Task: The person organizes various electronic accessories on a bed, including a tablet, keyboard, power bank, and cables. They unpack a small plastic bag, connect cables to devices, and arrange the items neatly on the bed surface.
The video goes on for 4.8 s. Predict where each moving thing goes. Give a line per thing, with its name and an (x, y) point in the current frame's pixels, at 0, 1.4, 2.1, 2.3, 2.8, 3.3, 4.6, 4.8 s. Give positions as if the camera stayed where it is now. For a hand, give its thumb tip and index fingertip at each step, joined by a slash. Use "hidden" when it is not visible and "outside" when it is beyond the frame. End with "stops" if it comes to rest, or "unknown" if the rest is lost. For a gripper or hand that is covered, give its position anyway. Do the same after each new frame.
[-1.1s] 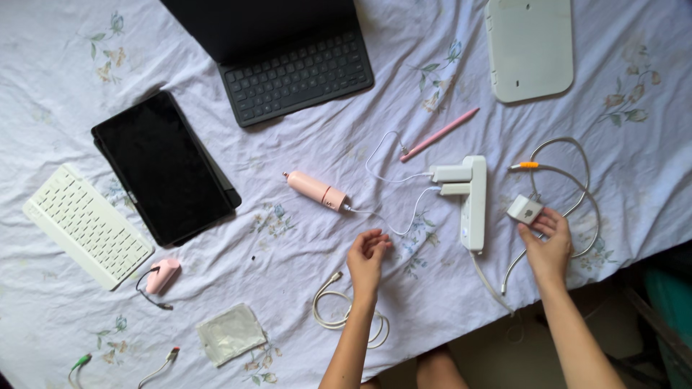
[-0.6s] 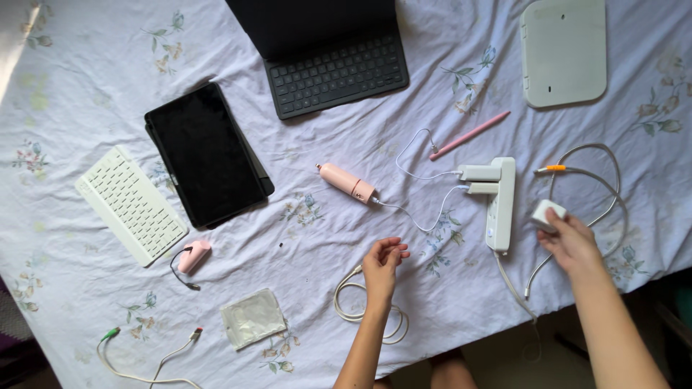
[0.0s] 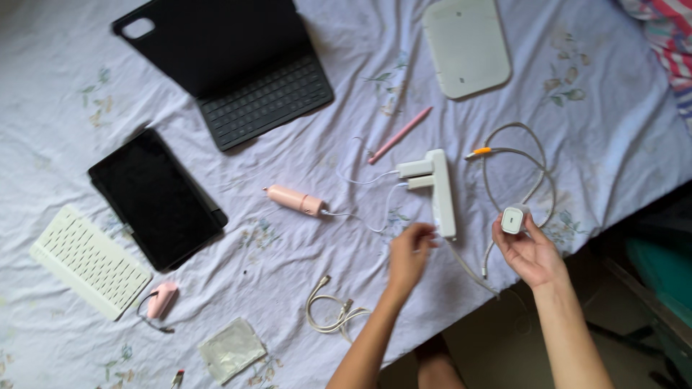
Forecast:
white cube charger adapter: (514, 220) (477, 227) (435, 237) (435, 238) (432, 237) (411, 248) (281, 255) (195, 286)
white cable with orange end: (541, 175) (496, 160) (490, 209) (491, 214) (499, 213) (492, 215) (434, 279) (421, 273)
left hand: (424, 236)/(431, 229) (426, 236)/(421, 227) (415, 242)/(415, 251) (412, 245)/(412, 253) (414, 247)/(414, 258) (404, 277)/(392, 230) (268, 267)/(278, 248) (183, 300)/(192, 279)
right hand: (531, 215)/(511, 216) (494, 222)/(469, 223) (451, 230)/(437, 227) (448, 234)/(435, 228) (443, 236)/(430, 231) (424, 248)/(421, 231) (430, 287)/(428, 285) (470, 272)/(468, 267)

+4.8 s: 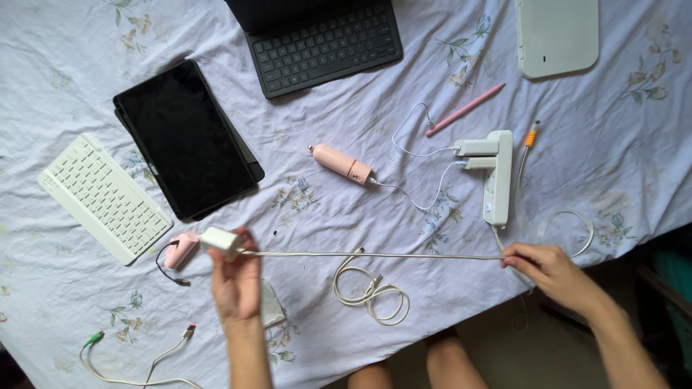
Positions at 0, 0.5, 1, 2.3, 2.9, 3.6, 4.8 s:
white cube charger adapter: (221, 242) (168, 214) (428, 227) (338, 202) (495, 183) (500, 175) (490, 173)
white cable with orange end: (465, 257) (356, 216) (352, 207) (359, 235) (338, 217) (345, 211) (347, 212)
left hand: (208, 255)/(216, 234) (154, 221)/(170, 221) (434, 245)/(436, 212) (344, 212)/(330, 195) (479, 191)/(487, 175) (484, 188)/(494, 166) (506, 248)/(506, 234)
right hand: (512, 262)/(509, 257) (543, 224)/(547, 219) (470, 231)/(467, 222) (496, 235)/(494, 230) (505, 208)/(526, 164) (506, 207)/(522, 165) (509, 237)/(511, 204)

